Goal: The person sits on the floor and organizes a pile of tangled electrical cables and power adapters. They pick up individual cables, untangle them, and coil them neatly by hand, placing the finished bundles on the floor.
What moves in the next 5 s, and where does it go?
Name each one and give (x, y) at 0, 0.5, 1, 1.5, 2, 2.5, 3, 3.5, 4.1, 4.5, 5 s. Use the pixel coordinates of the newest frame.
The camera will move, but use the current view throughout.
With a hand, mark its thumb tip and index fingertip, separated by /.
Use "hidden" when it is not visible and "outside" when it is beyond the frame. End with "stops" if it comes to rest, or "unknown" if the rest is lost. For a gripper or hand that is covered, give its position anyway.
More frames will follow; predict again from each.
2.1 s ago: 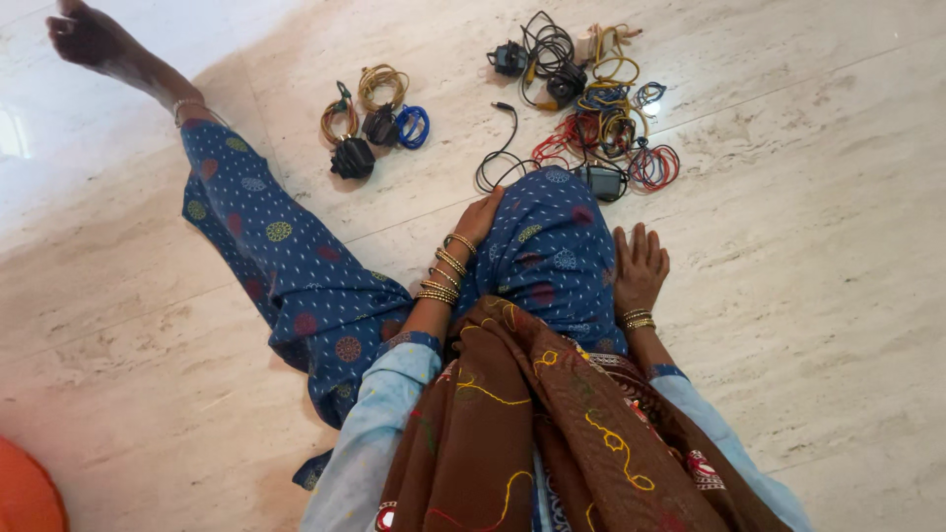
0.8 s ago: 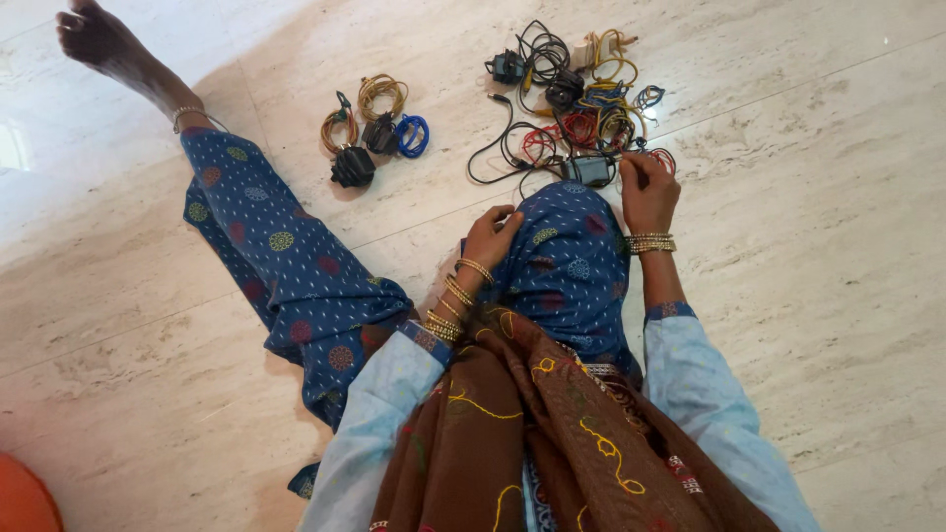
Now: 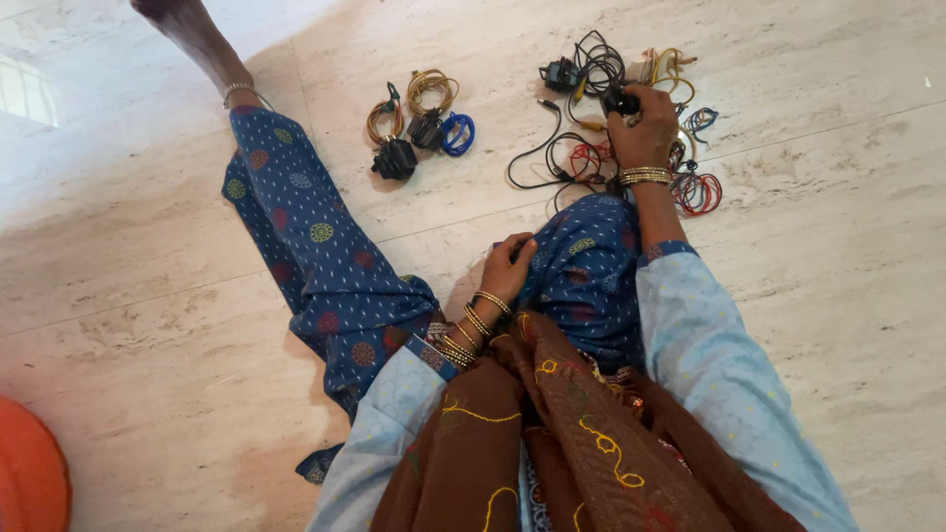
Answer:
black power adapter with cord: (621, 102) (537, 235) (512, 248) (518, 250) (519, 246) (510, 239) (513, 243) (512, 245) (511, 245) (506, 245) (481, 235)
left hand: (534, 242)/(530, 236) (515, 253)/(517, 229) (497, 252)/(504, 234) (494, 248)/(507, 232) (497, 245)/(508, 230) (486, 239)/(496, 235) (500, 247)/(499, 244) (500, 249)/(502, 230) (511, 252)/(505, 231) (481, 241)/(504, 227) (462, 236)/(473, 229)
right hand: (618, 112)/(628, 90) (551, 252)/(561, 216) (534, 262)/(534, 244) (544, 247)/(545, 231) (536, 249)/(540, 225) (525, 260)/(531, 248) (532, 256)/(535, 244) (527, 261)/(533, 253) (530, 258)/(532, 245) (544, 250)/(547, 241) (612, 232)/(618, 222)

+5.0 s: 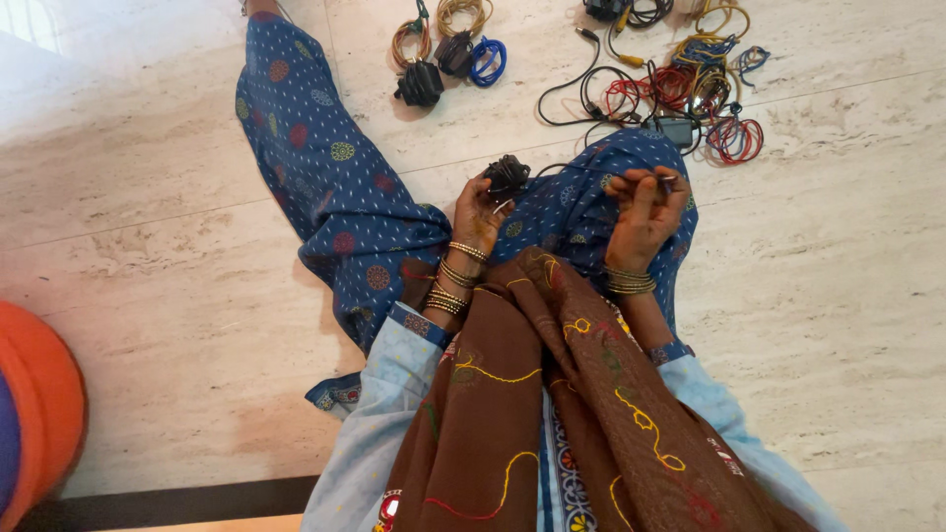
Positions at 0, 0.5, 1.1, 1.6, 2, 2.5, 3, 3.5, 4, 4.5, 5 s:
black power adapter with cord: (506, 177) (511, 183) (544, 193) (550, 248) (547, 246) (557, 225) (521, 194) (389, 172) (220, 208) (215, 220) (452, 203)
left hand: (484, 178)/(496, 172) (489, 180)/(500, 165) (525, 202)/(534, 165) (542, 241)/(558, 210) (548, 251)/(559, 219) (540, 219)/(541, 196) (487, 190)/(508, 170) (349, 179)/(375, 151) (186, 235)/(196, 201) (173, 246)/(188, 214) (416, 217)/(443, 178)
right hand: (650, 179)/(658, 169) (843, 209)/(851, 203) (760, 204)/(794, 180) (562, 252)/(552, 212) (580, 248)/(588, 244) (597, 258)/(604, 257) (662, 269)/(663, 254) (689, 278)/(687, 260) (744, 249)/(742, 235) (755, 195)/(762, 191) (568, 251)/(582, 185)

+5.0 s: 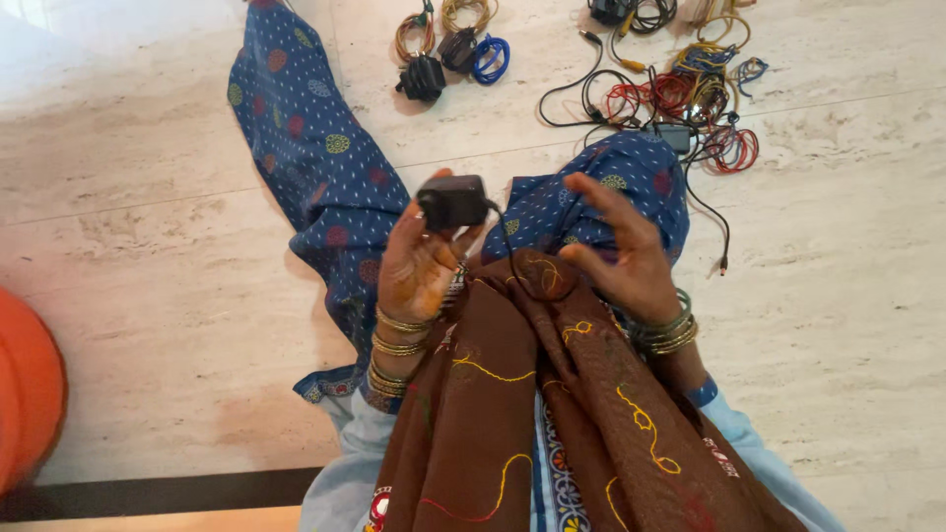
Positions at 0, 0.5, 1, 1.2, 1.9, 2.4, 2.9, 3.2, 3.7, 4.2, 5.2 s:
black power adapter with cord: (452, 202) (483, 282) (354, 270) (458, 285) (426, 271) (292, 261) (496, 281) (509, 292) (364, 263) (376, 255) (453, 229)
left hand: (416, 215)/(443, 177) (472, 256)/(515, 266) (284, 265)/(371, 243) (459, 315)/(478, 248) (428, 268)/(463, 245) (250, 249)/(298, 237) (524, 302)/(529, 247) (535, 300)/(536, 281) (341, 238)/(386, 234) (361, 238)/(390, 219) (478, 230)/(474, 209)
right hand: (565, 252)/(580, 187) (540, 264)/(530, 248) (557, 242)/(552, 237) (531, 271)/(530, 261) (576, 281)/(568, 270) (654, 249)/(650, 243) (572, 260)/(573, 250) (550, 278)/(545, 260) (633, 251)/(629, 246) (643, 219)/(641, 216) (672, 213)/(666, 205)

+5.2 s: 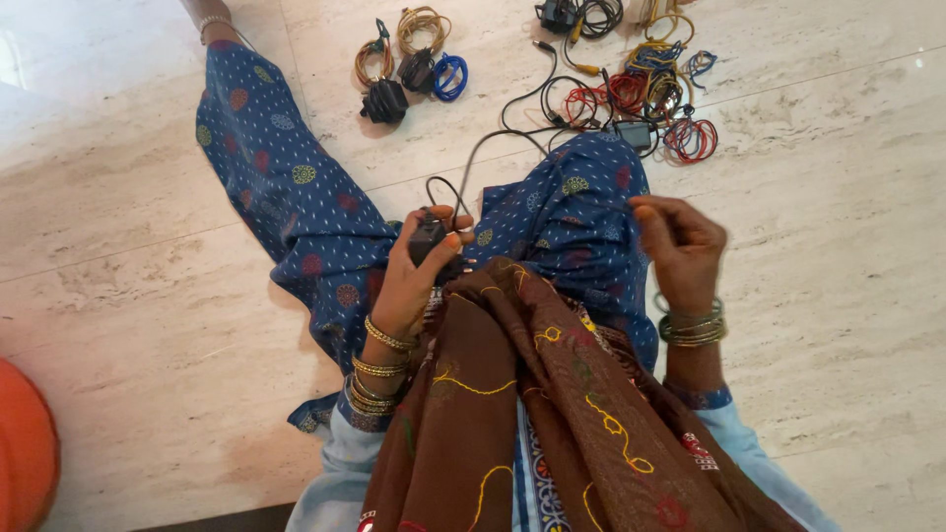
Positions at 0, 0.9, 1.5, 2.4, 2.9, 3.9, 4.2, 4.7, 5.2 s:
black power adapter with cord: (429, 242) (514, 272) (496, 216) (554, 261) (503, 201) (527, 226) (500, 203) (564, 274) (522, 213)
left hand: (453, 242)/(449, 221) (500, 240)/(519, 235) (495, 228)/(488, 195) (528, 262)/(548, 235) (484, 217)/(485, 188) (498, 229)/(509, 210) (500, 218)/(486, 190) (536, 282)/(549, 247) (511, 233)/(500, 198)
right hand: (643, 208)/(637, 201) (540, 257)/(523, 208) (500, 291)/(496, 262) (571, 238)/(576, 233) (520, 284)/(514, 243) (545, 238)/(532, 237) (539, 299)/(532, 274) (565, 219)/(563, 218) (537, 267)/(535, 248)

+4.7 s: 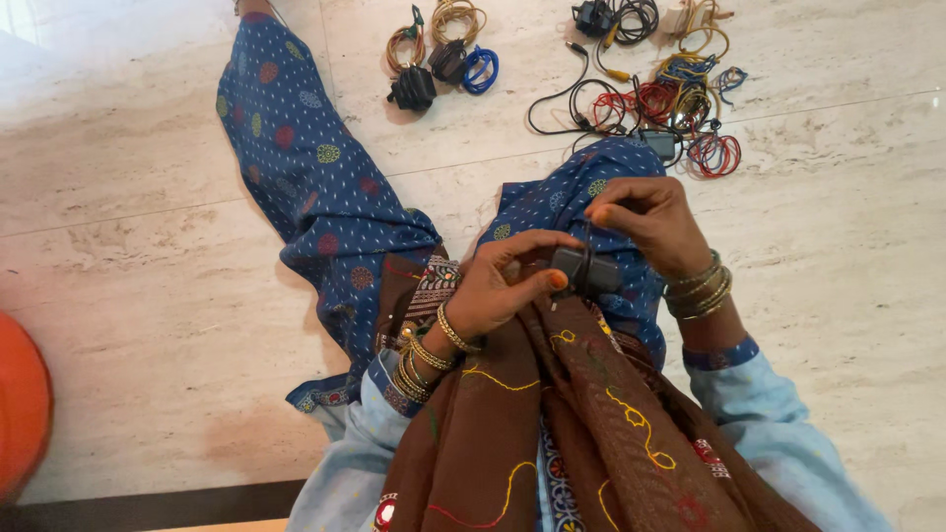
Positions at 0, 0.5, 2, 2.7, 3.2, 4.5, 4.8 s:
black power adapter with cord: (585, 272) (547, 208) (531, 202) (583, 248) (565, 247) (524, 221) (525, 223)
left hand: (558, 278)/(573, 243) (537, 227)/(528, 191) (533, 223)/(518, 182) (569, 278)/(564, 229) (557, 273)/(549, 216) (514, 227)/(508, 212) (518, 224)/(516, 213)
right hand: (590, 217)/(587, 216) (556, 264)/(555, 244) (573, 295)/(563, 267) (579, 242)/(570, 225) (578, 237)/(567, 223) (542, 235)/(542, 222) (541, 237)/(539, 224)

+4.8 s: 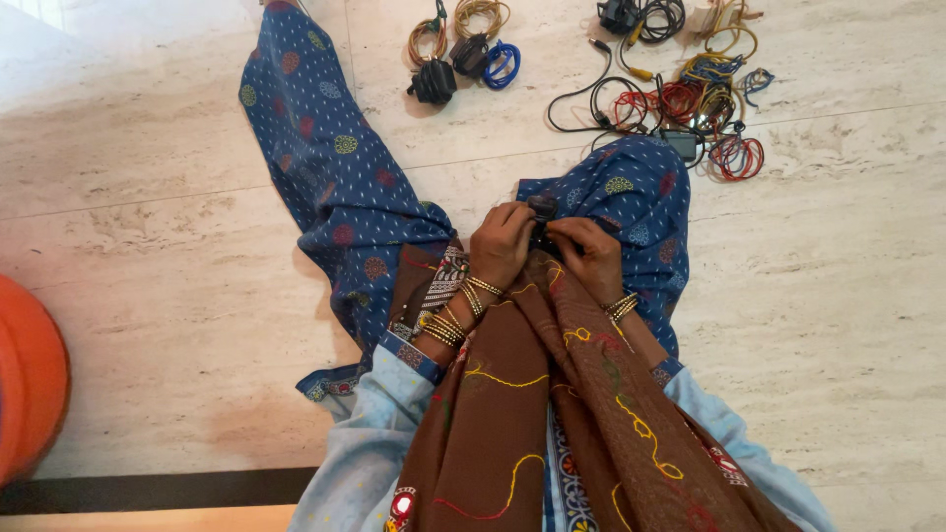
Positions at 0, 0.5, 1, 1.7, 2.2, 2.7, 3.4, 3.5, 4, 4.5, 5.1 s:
black power adapter with cord: (540, 222) (537, 231) (530, 232) (532, 230) (525, 237) (520, 242) (521, 238) (519, 238) (518, 234) (527, 232) (528, 228)
left hand: (532, 223)/(531, 211) (529, 219)/(520, 215) (520, 216)/(519, 209) (521, 216)/(516, 212) (521, 221)/(519, 216) (517, 225)/(514, 221) (516, 229)/(523, 221) (519, 234)/(524, 221) (522, 244)/(517, 220) (524, 249)/(518, 218) (521, 241)/(518, 211)
right hand: (555, 236)/(553, 223) (553, 224)/(554, 215) (543, 228)/(543, 215) (546, 226)/(541, 212) (541, 238)/(537, 225) (539, 239)/(534, 230) (533, 232)/(533, 220) (533, 229)/(534, 219) (535, 230)/(532, 217) (545, 220)/(536, 201) (550, 208)/(542, 199)

